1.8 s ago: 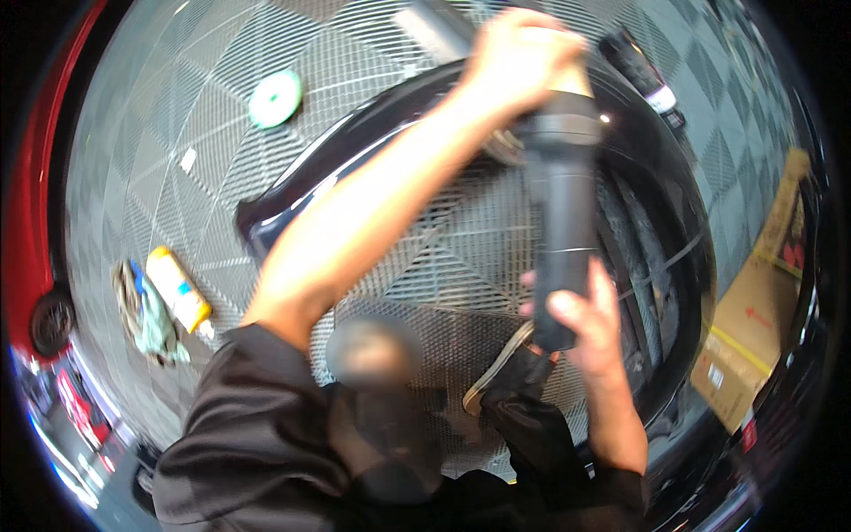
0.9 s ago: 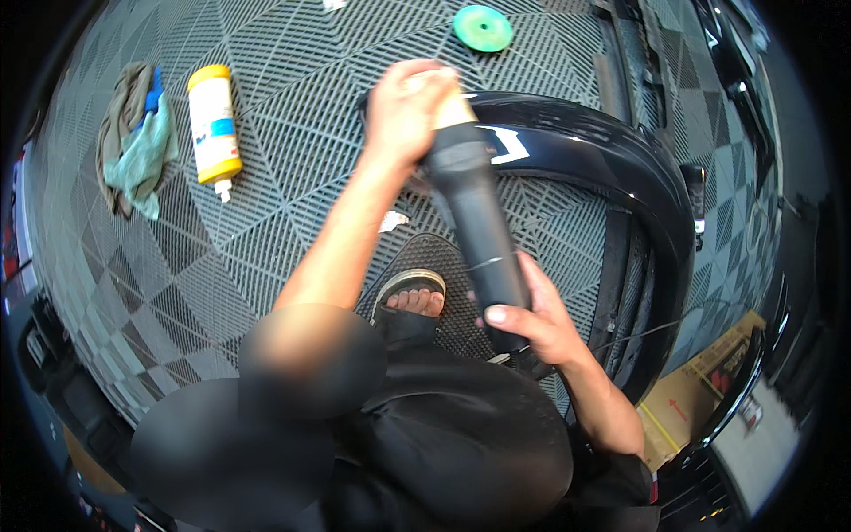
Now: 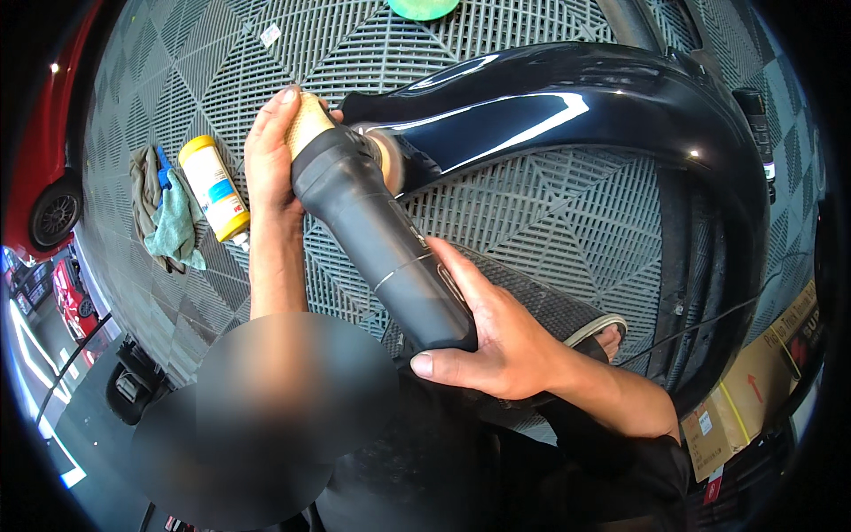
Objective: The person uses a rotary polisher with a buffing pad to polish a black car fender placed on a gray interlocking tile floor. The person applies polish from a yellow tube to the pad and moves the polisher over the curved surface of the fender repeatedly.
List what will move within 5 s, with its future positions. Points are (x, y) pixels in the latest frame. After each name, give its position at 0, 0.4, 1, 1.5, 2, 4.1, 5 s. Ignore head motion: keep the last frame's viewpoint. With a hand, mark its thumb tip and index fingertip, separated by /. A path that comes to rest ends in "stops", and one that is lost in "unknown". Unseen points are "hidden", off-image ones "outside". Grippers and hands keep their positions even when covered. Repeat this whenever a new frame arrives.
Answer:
black rotary polisher with yellow handle: (368, 226) (389, 207) (371, 188) (398, 198) (365, 296) (456, 281) (462, 279)
yellow polish bottle with white label: (214, 189) (214, 189) (214, 189) (214, 189) (214, 189) (227, 286) (241, 280)
left hand: (293, 94)/(307, 92) (311, 76)/(327, 77) (289, 69)/(300, 67) (301, 68)/(320, 53) (252, 221)/(272, 208) (215, 319)/(212, 253) (246, 296)/(234, 254)
right hand: (419, 370)/(440, 241) (442, 365)/(458, 229) (430, 319)/(436, 207) (452, 294)/(432, 235) (395, 319)/(370, 325) (478, 305)/(461, 249) (478, 302)/(465, 243)

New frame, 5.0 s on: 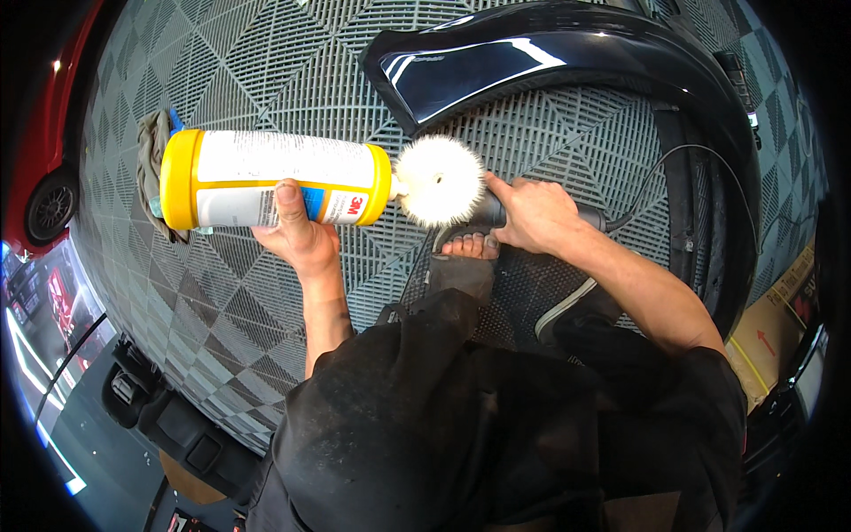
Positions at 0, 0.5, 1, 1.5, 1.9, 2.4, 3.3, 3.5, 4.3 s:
black rotary polisher with yellow handle: (489, 210) (493, 212) (462, 233) (497, 107) (504, 112) (533, 120) (454, 133) (457, 127) (411, 116)
yellow polish bottle with white label: (277, 181) (268, 157) (262, 198) (280, 197) (258, 186) stops
left hand: (284, 190)/(269, 161) (272, 154)/(255, 138) (273, 181)/(257, 185) (299, 180)/(243, 196) (316, 96)/(277, 93) outside (351, 3)/(379, 23) (351, 3)/(387, 15) (302, 18)/(321, 24)
right hand: (506, 232)/(490, 176) (507, 232)/(492, 176) (484, 269)/(474, 226) (527, 69)/(452, 138) (542, 74)/(459, 136) (573, 73)/(483, 140) (482, 216)/(468, 150) (489, 208)/(468, 146) (452, 142)/(422, 127)

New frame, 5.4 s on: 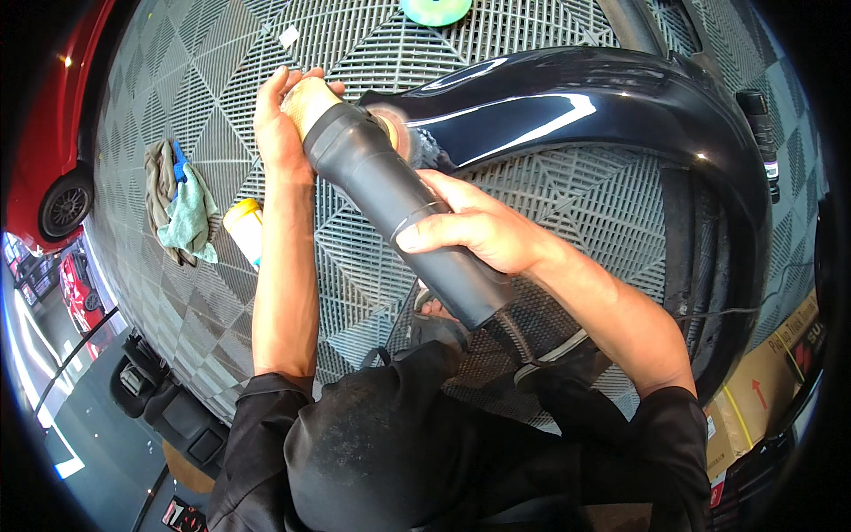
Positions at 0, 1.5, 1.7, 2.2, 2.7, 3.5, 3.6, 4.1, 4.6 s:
black rotary polisher with yellow handle: (379, 189) (391, 195) (396, 198) (393, 189) (413, 194) (506, 186) (501, 198) (422, 227) (390, 241)
left hand: (280, 71)/(300, 78) (298, 72)/(328, 75) (307, 71)/(336, 75) (301, 70)/(327, 72) (319, 66)/(347, 70) (461, 43)/(461, 47) (469, 47)/(467, 50) (381, 91)/(377, 89) (336, 117)/(328, 111)
right hand: (400, 237)/(384, 197) (430, 252)/(400, 181) (438, 252)/(409, 189) (433, 235)/(403, 184) (456, 252)/(420, 184) (528, 290)/(509, 210) (520, 299)/(508, 223) (443, 321)/(438, 241) (414, 329)/(403, 249)

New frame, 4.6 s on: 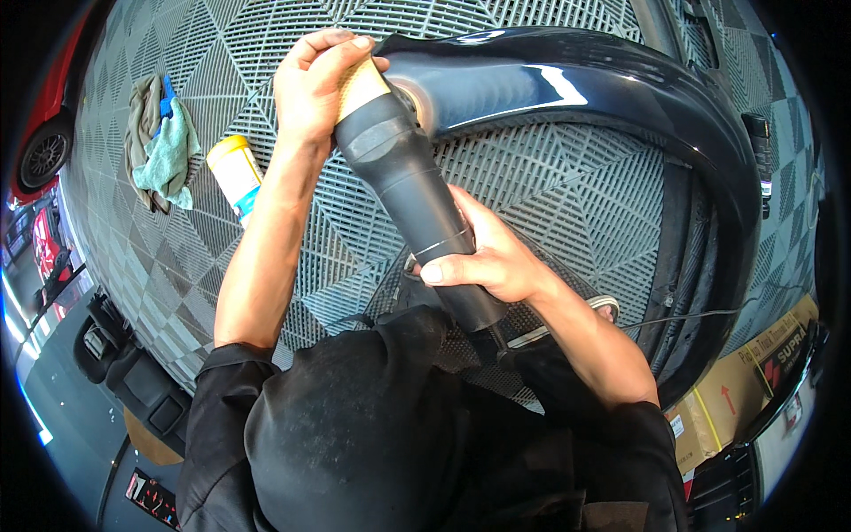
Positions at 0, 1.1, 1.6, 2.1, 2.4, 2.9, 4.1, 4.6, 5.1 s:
black rotary polisher with yellow handle: (406, 180) (506, 148) (412, 185) (404, 195) (400, 198) (432, 164) (445, 159) stops
left hand: (367, 43)/(356, 40) (487, 8)/(476, 5) (365, 47)/(358, 42) (358, 56)/(346, 51) (351, 59)/(341, 54) (404, 14)/(398, 15) (426, 11)/(417, 11) stops
right hand: (427, 277)/(414, 194) (517, 249)/(504, 179) (435, 279)/(425, 192) (429, 286)/(412, 203) (426, 291)/(411, 201) (449, 264)/(432, 183) (459, 263)/(439, 184) (460, 270)/(445, 182) (456, 272)/(448, 177)

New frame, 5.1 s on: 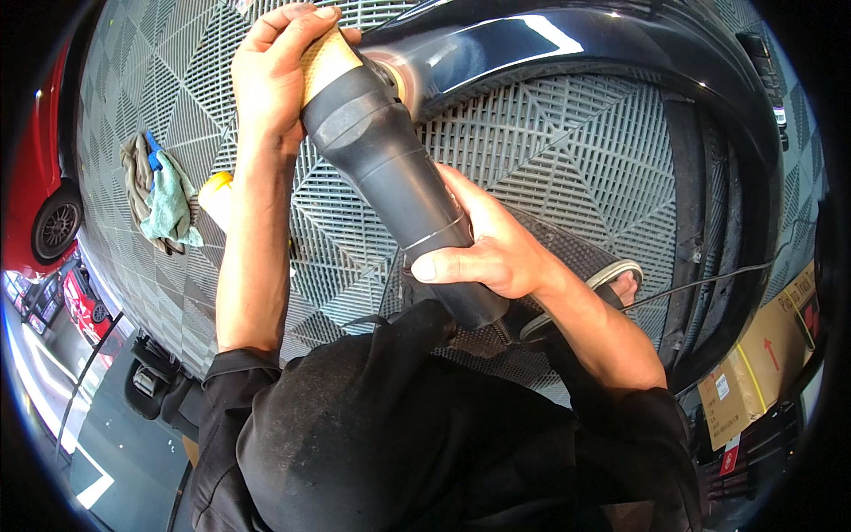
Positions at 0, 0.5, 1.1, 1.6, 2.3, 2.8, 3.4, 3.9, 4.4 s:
black rotary polisher with yellow handle: (386, 162) (380, 165) (374, 166) (511, 114) (391, 156) (378, 157) (374, 162) (362, 169) (532, 105)
left hand: (328, 12)/(318, 14) (318, 21)/(313, 21) (312, 23)/(309, 23) outside (339, 6)/(334, 7) (320, 12)/(319, 14) (318, 20)/(317, 20) (293, 34)/(294, 32) outside
right hand: (417, 278)/(406, 172) (411, 276)/(394, 177) (412, 275)/(392, 180) (537, 234)/(508, 165) (418, 257)/(400, 173) (411, 267)/(397, 171) (409, 269)/(391, 177) (400, 269)/(387, 176) (556, 225)/(531, 152)

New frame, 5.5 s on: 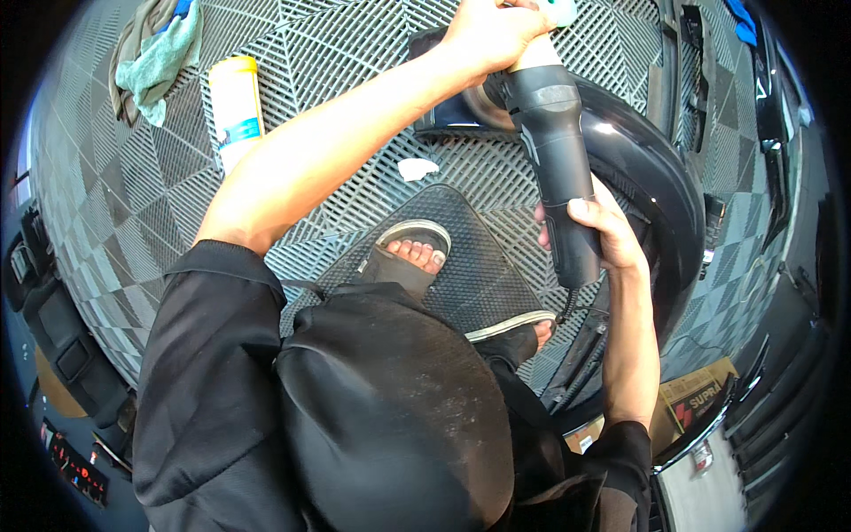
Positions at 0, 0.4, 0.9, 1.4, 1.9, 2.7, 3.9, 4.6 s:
black rotary polisher with yellow handle: (552, 140) (544, 132) (577, 142) (602, 156) (529, 134) (554, 140) (638, 184) (478, 147)
left hand: (545, 18)/(537, 16) (518, 7)/(512, 6) (561, 26)/(563, 27) (601, 45)/(602, 47) (508, 11)/(510, 19) (537, 22)/(537, 30) (651, 84)/(646, 83) (474, 13)/(478, 7)
right hand: (571, 203)/(547, 163) (561, 170)/(542, 158) (592, 183)/(575, 177) (618, 197)/(599, 189) (541, 180)/(527, 162) (564, 186)/(550, 175) (655, 213)/(630, 214) (498, 218)/(491, 168)

